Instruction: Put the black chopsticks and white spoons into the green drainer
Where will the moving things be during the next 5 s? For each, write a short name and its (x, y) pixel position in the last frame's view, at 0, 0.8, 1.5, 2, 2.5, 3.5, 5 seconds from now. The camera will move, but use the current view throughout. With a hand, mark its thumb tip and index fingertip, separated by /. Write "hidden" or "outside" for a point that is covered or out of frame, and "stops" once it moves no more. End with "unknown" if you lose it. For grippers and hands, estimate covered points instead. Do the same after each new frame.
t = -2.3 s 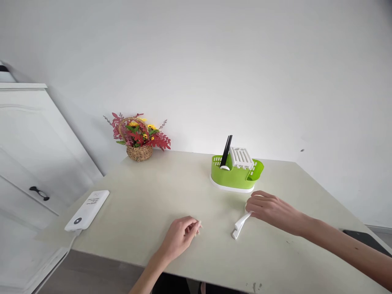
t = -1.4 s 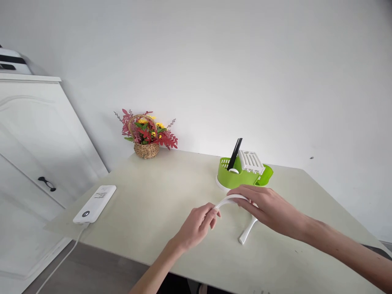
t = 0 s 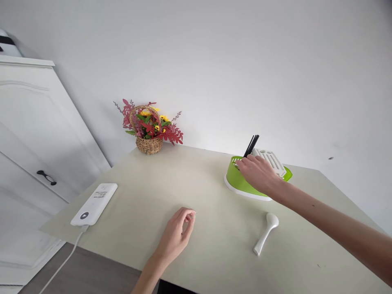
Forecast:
green drainer: (256, 179) (256, 179) (256, 179) (256, 179) (256, 179) (254, 180) (292, 175)
white spoon: (238, 164) (283, 165) stops
white spoon: (266, 232) (266, 232) (266, 232) (269, 177) (249, 157) hidden (275, 159)
right hand: (249, 168)/(241, 169) (283, 205)/(269, 203) (279, 218)/(270, 224) (283, 177)/(280, 180) (252, 150)/(251, 155) (230, 156)/(238, 160) (284, 203)/(286, 186)

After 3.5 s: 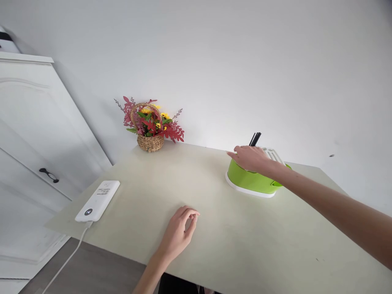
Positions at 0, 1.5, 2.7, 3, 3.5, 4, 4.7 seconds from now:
green drainer: (255, 176) (293, 171) stops
left hand: (197, 217)/(201, 220) (198, 214)/(199, 213) (189, 221)/(183, 202) (189, 220)/(184, 202) (190, 225)/(188, 206) (195, 230)/(198, 211) (197, 227)/(199, 206)
right hand: (231, 153)/(239, 156) (284, 199)/(286, 182) (271, 241)/(272, 220) (272, 242)/(273, 220) (277, 258)/(276, 233) (276, 250)/(275, 224) (279, 234)/(275, 215)

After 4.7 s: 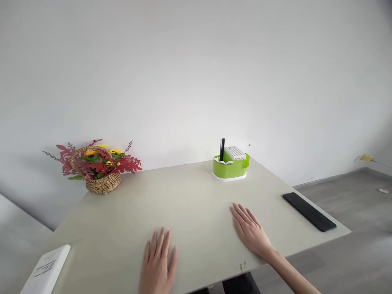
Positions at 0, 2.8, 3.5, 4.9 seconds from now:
green drainer: (231, 166) (234, 168) (224, 177) (207, 198)
bunch of black chopsticks: (222, 150) (222, 150) (222, 150) (186, 174)
left hand: (174, 252)/(170, 231) (172, 255)/(172, 232) (171, 254)/(172, 232) (182, 157)/(181, 164)
right hand: (235, 222)/(230, 208) (248, 169)/(247, 167) (239, 177)/(237, 174) (218, 231)/(224, 209)

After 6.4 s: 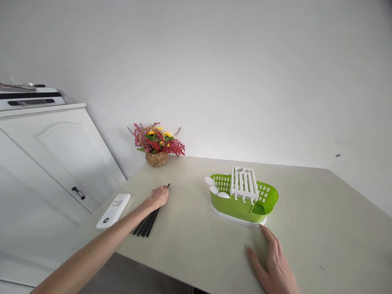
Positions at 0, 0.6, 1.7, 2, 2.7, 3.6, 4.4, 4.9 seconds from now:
white spoon: (214, 190) (214, 190) hidden hidden (224, 185) (184, 183) (172, 209) (174, 206)
white spoon: (210, 181) (210, 181) hidden hidden hidden (181, 187) (165, 211) (165, 208)
white spoon: (224, 195) (224, 195) (224, 195) (228, 194) (233, 185) (192, 172) (188, 201) (188, 199)
left hand: (169, 198)/(167, 192) (171, 190)/(167, 188) (231, 203)/(226, 193) (233, 199)/(227, 197) (233, 192)/(226, 188) (187, 159)/(182, 171) (187, 190)/(178, 196) (185, 189)/(180, 194)

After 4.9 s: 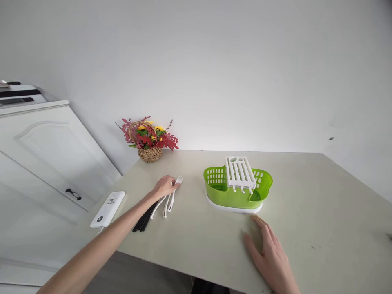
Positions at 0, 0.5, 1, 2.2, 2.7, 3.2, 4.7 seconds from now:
green drainer: (238, 188) (238, 188) (238, 188) (182, 160) (174, 161) (171, 163) (171, 163)
left hand: (179, 184)/(174, 188) (180, 186)/(174, 186) (235, 165)/(227, 156) (182, 148)/(186, 138) (173, 151)/(177, 139) (198, 176)/(201, 166) (216, 236)/(218, 216)
right hand: (248, 234)/(251, 219) (248, 234)/(251, 219) (248, 234)/(251, 219) (249, 233)/(249, 219) (248, 234)/(248, 221) (247, 234)/(246, 222) (249, 236)/(244, 228)

